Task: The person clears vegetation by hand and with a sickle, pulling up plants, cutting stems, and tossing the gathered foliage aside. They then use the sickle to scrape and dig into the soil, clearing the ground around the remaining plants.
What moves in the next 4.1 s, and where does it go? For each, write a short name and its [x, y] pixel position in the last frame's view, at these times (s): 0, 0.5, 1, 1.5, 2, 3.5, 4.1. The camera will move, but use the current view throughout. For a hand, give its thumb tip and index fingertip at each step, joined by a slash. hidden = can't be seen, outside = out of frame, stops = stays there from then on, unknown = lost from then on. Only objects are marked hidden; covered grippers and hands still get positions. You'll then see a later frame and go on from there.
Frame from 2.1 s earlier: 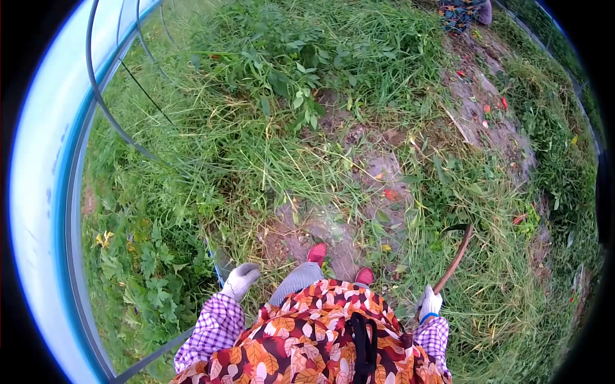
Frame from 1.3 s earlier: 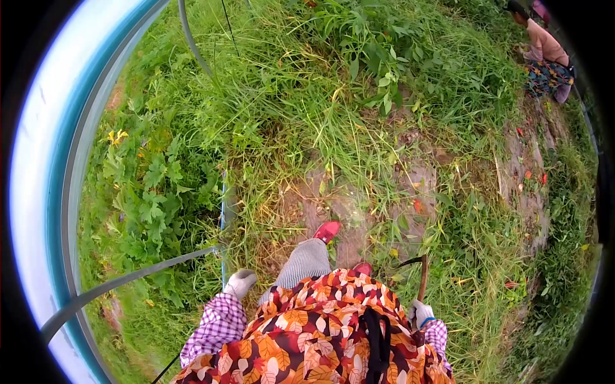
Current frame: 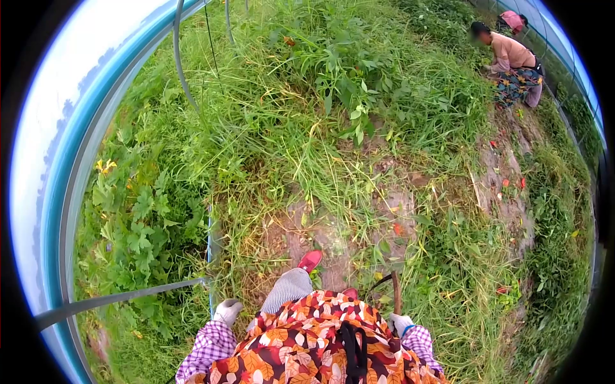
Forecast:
sickle with wooden handle: [397, 293] [397, 302] [391, 292] [368, 260] [304, 205] [275, 97] [270, 183]
left hand: [240, 305]/[238, 302] [239, 303]/[239, 302] [144, 295]/[132, 307] [130, 287]/[137, 290] [134, 293]/[142, 294] stops
right hand: [391, 315]/[391, 325] [389, 325]/[387, 328] [388, 315]/[392, 324] [369, 289]/[372, 296] [311, 236]/[323, 238] [282, 133]/[290, 135] [267, 207]/[272, 213]

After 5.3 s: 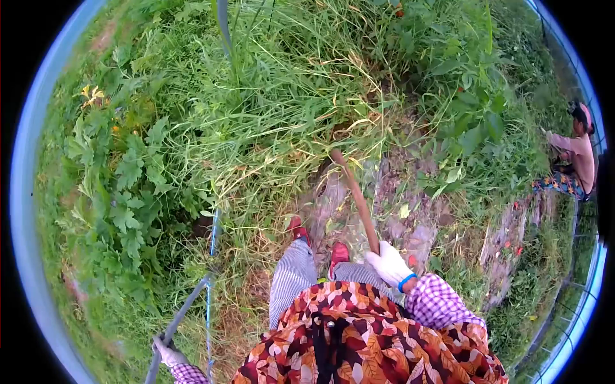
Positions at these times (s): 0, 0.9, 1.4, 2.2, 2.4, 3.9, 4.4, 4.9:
sickle with wooden handle: [358, 199] [374, 134] [381, 102] [441, 175] [450, 187] [514, 143] [501, 22] [523, 302]

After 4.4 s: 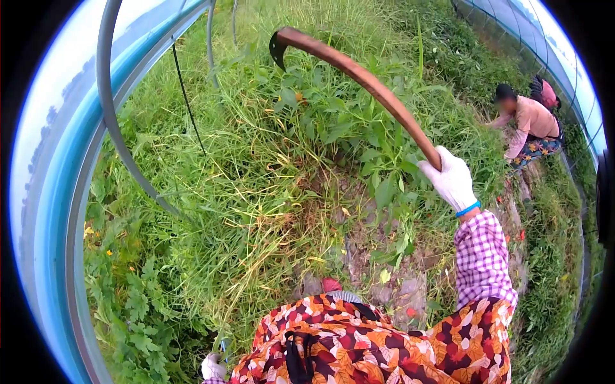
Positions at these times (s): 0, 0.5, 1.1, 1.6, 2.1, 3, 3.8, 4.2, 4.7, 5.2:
sickle with wooden handle: [370, 84] [531, 298] [459, 202] [409, 220] [517, 314] [358, 217] [440, 303] [396, 239] [374, 204] [346, 216]
left hand: [221, 360]/[218, 353] [215, 358]/[213, 355] [184, 333]/[180, 334] [207, 351]/[203, 355] [191, 328]/[187, 327] [211, 360]/[214, 364] [184, 334]/[181, 330] [185, 351]/[183, 347] [200, 369]/[200, 363] unknown
right hand: [421, 164]/[433, 160] [508, 329]/[514, 329] [459, 264]/[464, 263] [460, 242]/[461, 239] [488, 337]/[489, 343] [372, 246]/[369, 254] [452, 288]/[451, 297] [389, 265]/[389, 272] [372, 210]/[368, 216] unknown

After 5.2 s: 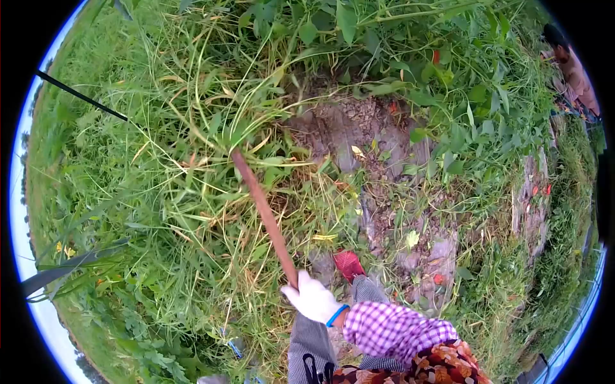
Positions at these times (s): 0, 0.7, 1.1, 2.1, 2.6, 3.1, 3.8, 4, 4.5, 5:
sickle with wooden handle: [374, 190] [302, 225] [384, 185] [305, 291] [315, 151] [264, 168] [307, 130] [271, 147] [284, 186] [258, 117]
bunch of long grass and weeds: [231, 168] [258, 153] [189, 217] [220, 174] [206, 168] [197, 180] [201, 205] [199, 206] [194, 215] [196, 220]

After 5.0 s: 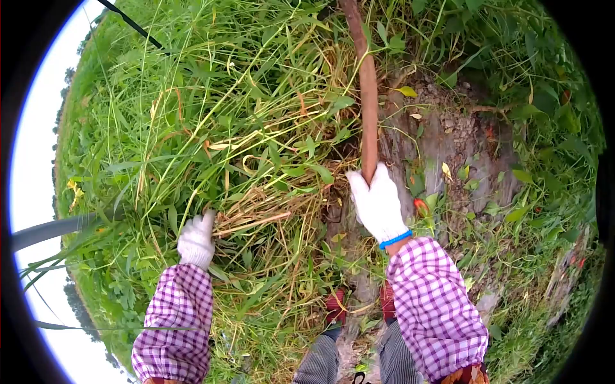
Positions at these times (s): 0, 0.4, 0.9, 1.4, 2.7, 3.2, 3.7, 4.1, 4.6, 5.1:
sickle with wooden handle: [368, 82] [394, 230] [356, 258] [366, 249] [395, 258] [330, 78] [421, 186] [349, 184] [353, 258] [355, 34]
bunch of long grass and weeds: [226, 204] [225, 201] [265, 187] [282, 150] [234, 204] [237, 216] [245, 219] [249, 198] [286, 100] [251, 117]
left hand: [204, 239]/[207, 215] [198, 240]/[199, 218] [263, 251]/[300, 244] [290, 191]/[293, 176] [226, 252]/[228, 236] [237, 257]/[237, 242] [225, 246]/[219, 249] [232, 254]/[236, 236] [316, 120]/[332, 98] [268, 147]/[274, 131]
right hand: [352, 173]/[367, 175] [400, 309]/[413, 301] [356, 358]/[376, 349] [383, 350]/[397, 336] [386, 353]/[398, 342] [355, 188]/[373, 186] [399, 290]/[405, 294] [327, 262]/[336, 274] [342, 359]/[349, 358] [348, 156]/[359, 164]

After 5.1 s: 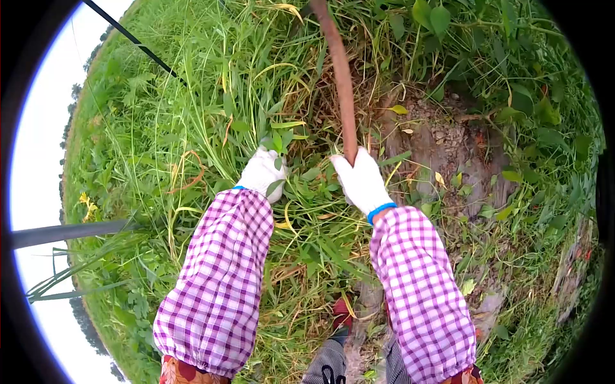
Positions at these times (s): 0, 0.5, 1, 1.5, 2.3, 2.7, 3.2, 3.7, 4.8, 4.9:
sickle with wooden handle: [340, 67] [336, 250] [318, 152] [391, 329] [388, 319] [353, 202] [349, 271] [311, 194] [349, 244] [343, 234]
bunch of long grass and weeds: [259, 139] [225, 264] [232, 272] [244, 280] [238, 251] [224, 252] [217, 251] [215, 254] [215, 274] [218, 272]
left hand: [275, 166]/[280, 152] [247, 317]/[242, 297] [242, 305]/[238, 297] [228, 316]/[225, 308] [248, 282]/[250, 270] [227, 284]/[236, 264] [224, 274]/[231, 259] [220, 280]/[229, 263] [231, 291]/[231, 279] [231, 292]/[234, 280]
right hand: [339, 169]/[350, 176] [368, 341]/[387, 330] [362, 203]/[374, 196] outside outside [352, 283]/[360, 287] [345, 339]/[357, 342] [341, 238]/[353, 234] [373, 309]/[384, 306] [363, 297]/[375, 296]

